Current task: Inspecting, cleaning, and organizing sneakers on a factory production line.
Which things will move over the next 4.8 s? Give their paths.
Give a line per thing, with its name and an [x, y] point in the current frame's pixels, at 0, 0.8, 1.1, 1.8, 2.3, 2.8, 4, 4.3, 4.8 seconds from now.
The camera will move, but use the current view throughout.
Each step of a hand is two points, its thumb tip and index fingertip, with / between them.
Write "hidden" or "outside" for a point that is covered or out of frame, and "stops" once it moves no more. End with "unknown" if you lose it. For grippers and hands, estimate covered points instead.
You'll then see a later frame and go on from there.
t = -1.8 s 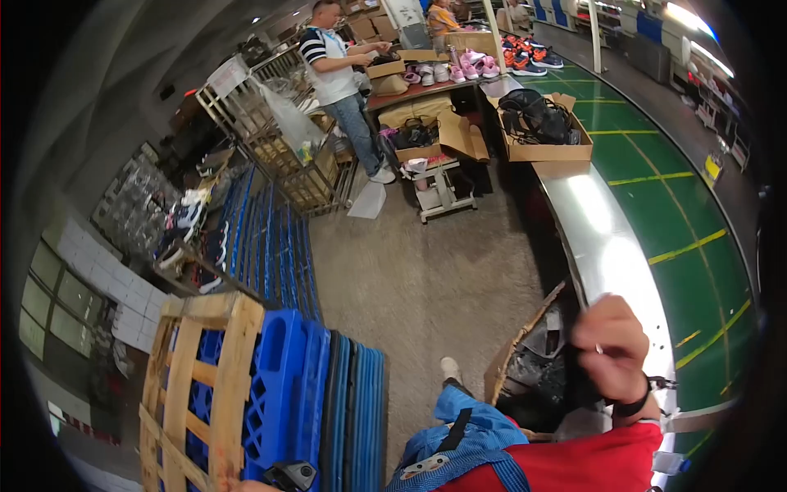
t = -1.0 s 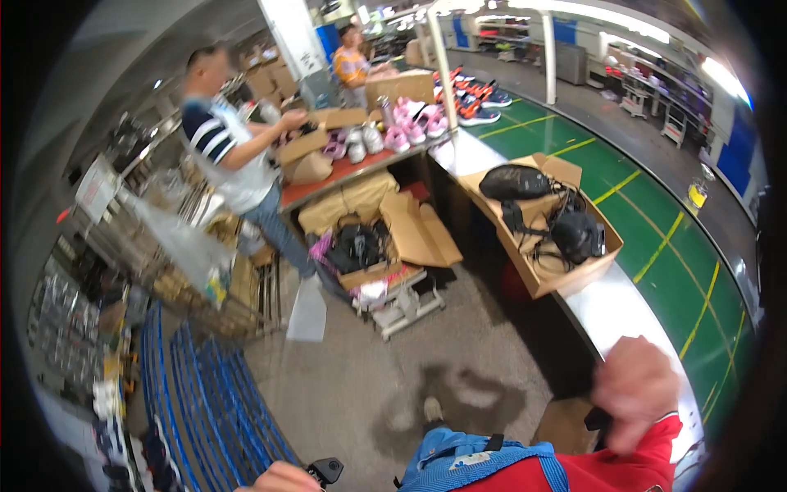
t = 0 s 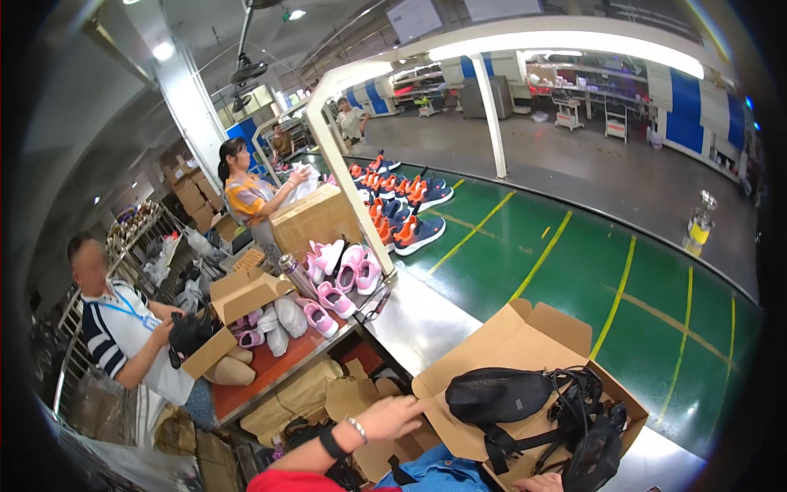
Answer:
navy and orange sneaker: [401, 234] [401, 234] [401, 234] [421, 234] [464, 219] [459, 235] [410, 216] [403, 224] [408, 222]
navy and orange sneaker: [419, 234] [419, 234] [419, 234] [467, 240] [512, 261] [522, 277] [490, 271] stops
left hand: [419, 425]/[428, 406] [416, 258]/[412, 247] [402, 249]/[396, 247] [458, 274]/[453, 265] [474, 283]/[473, 264] [478, 295]/[475, 286] [413, 245]/[409, 243] [387, 242]/[378, 239] [394, 254]/[388, 247]

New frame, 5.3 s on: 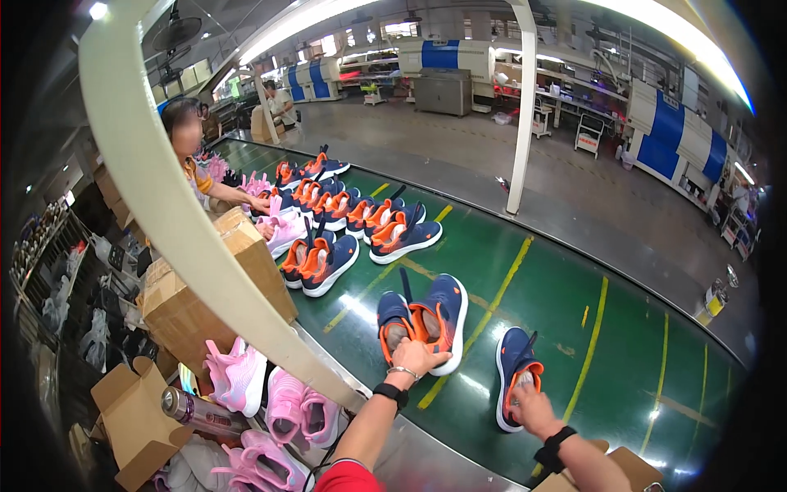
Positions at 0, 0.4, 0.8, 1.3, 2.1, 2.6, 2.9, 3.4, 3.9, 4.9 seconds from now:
navy and orange sneaker: [441, 322] [492, 391] [525, 412] [535, 412] [534, 412] [670, 391] hidden hidden hidden hidden
navy and orange sneaker: [516, 375] [556, 353] [453, 284] [441, 285] stops
navy and orange sneaker: [396, 330] [441, 389] [480, 397] [485, 393] [492, 397] [662, 360] hidden hidden hidden hidden
left hand: [449, 356]/[423, 357] [490, 438]/[460, 427] [517, 453]/[502, 436] [512, 455]/[500, 438] [488, 438]/[480, 415] outside outside unknown
right hand: [507, 424]/[512, 402] [539, 399]/[544, 386] [452, 344]/[460, 305] outside/[518, 491] [498, 448]/[502, 427] [679, 400]/[675, 376] unknown

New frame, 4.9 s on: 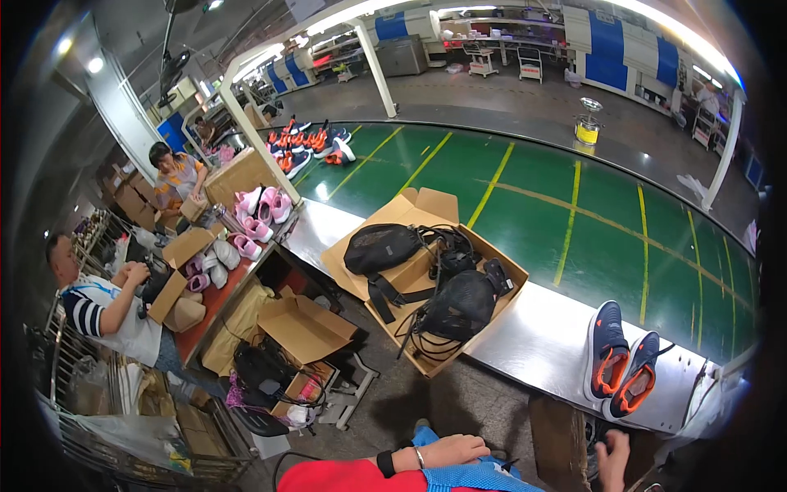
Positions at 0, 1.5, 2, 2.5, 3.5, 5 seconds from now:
navy and orange sneaker: [338, 151] [338, 151] [338, 151] [348, 146] [337, 137] [369, 152]
navy and orange sneaker: [332, 143] [332, 143] [332, 143] [332, 143] [332, 143] [360, 153]
left hand: [475, 463]/[485, 454] [391, 318]/[398, 313] [351, 207]/[354, 204] [362, 163]/[351, 162] [347, 150]/[344, 148] [368, 166]/[366, 164]
right hand: [596, 450]/[608, 435] [575, 428]/[583, 419] unknown

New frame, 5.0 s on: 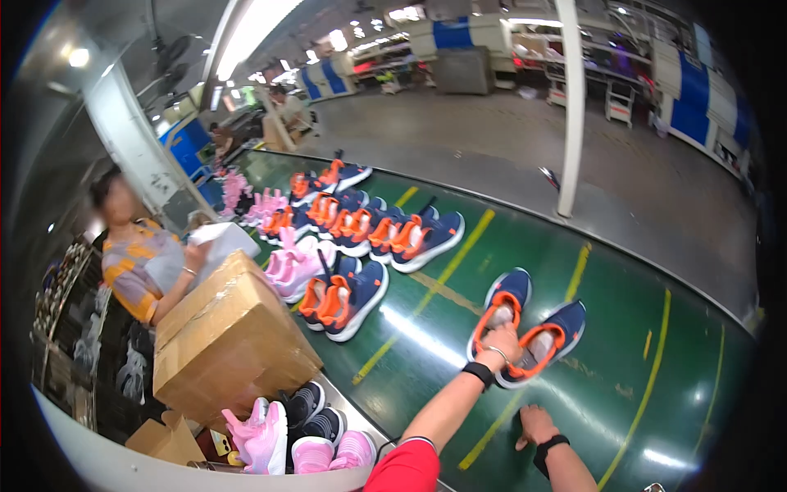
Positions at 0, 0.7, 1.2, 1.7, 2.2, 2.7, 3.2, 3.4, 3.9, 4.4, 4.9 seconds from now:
navy and orange sneaker: [545, 343] [549, 351] [554, 330] [575, 371] hidden hidden hidden hidden hidden hidden hidden
navy and orange sneaker: [500, 311] [511, 347] [515, 343] [505, 353] hidden hidden hidden hidden hidden hidden hidden
navy and orange sneaker: [357, 299] [357, 299] [359, 299] [413, 302] [620, 344] hidden hidden hidden hidden hidden hidden
navy and orange sneaker: [326, 293] [326, 293] [330, 286] [394, 336] [583, 380] hidden hidden hidden hidden hidden hidden
left hand: [515, 343]/[504, 327] [431, 302]/[422, 288] [336, 333]/[322, 311] [421, 312]/[397, 307] [610, 342]/[594, 329] unknown
right hand: [518, 446]/[524, 414] [545, 407]/[542, 373] [517, 405]/[522, 391] [501, 401]/[505, 390] unknown

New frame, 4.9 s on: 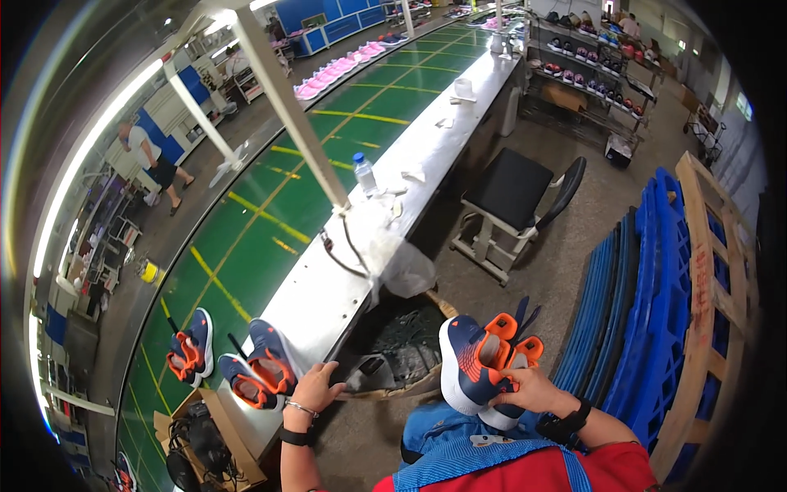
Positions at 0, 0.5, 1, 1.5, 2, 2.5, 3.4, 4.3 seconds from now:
navy and orange sneaker: [513, 375] [563, 283] [553, 215] [513, 166] [471, 124] [433, 112] [427, 148] [423, 150]
navy and orange sneaker: [471, 364] [530, 288] [525, 216] [487, 171] [465, 149] [419, 134] [420, 132] [412, 170]
left hand: [345, 386]/[334, 364] [404, 299]/[397, 282] [533, 96]/[535, 71] [527, 53]/[520, 41] [431, 133]/[417, 126] [447, 173]/[433, 164] [436, 132]/[415, 143] [424, 177]/[406, 174]
right hand: [490, 406]/[491, 380] [545, 315]/[543, 299] [548, 231]/[542, 220] [511, 176]/[502, 170] [485, 148]/[472, 142] [447, 128]/[436, 122] [459, 131]/[454, 129] [450, 127]/[442, 120]

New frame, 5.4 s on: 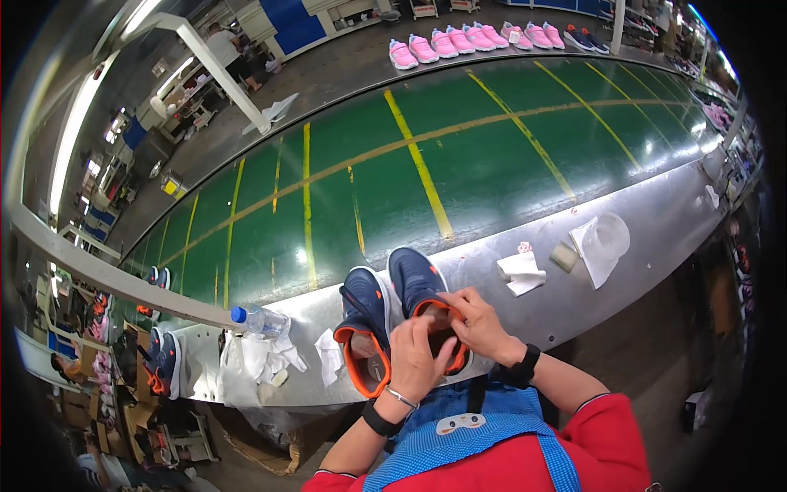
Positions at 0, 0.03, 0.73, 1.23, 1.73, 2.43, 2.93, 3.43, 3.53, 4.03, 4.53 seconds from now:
left hand: [450, 342]/[430, 316] [449, 334]/[431, 307] [446, 328]/[448, 305] [411, 332]/[405, 318] [419, 336]/[418, 315] [411, 341]/[410, 324] [441, 341]/[445, 310] [419, 337]/[412, 312] [432, 335]/[429, 310] [435, 340]/[450, 314] [427, 339]/[442, 315]
right hand: [453, 316]/[442, 294] [452, 316]/[440, 294] [450, 319]/[452, 293] [431, 318]/[415, 307] [451, 320]/[437, 307] [456, 317]/[450, 301] [467, 321]/[462, 295] [447, 306]/[445, 285] [439, 296]/[440, 268] [389, 274]/[396, 252] [414, 272]/[411, 268]

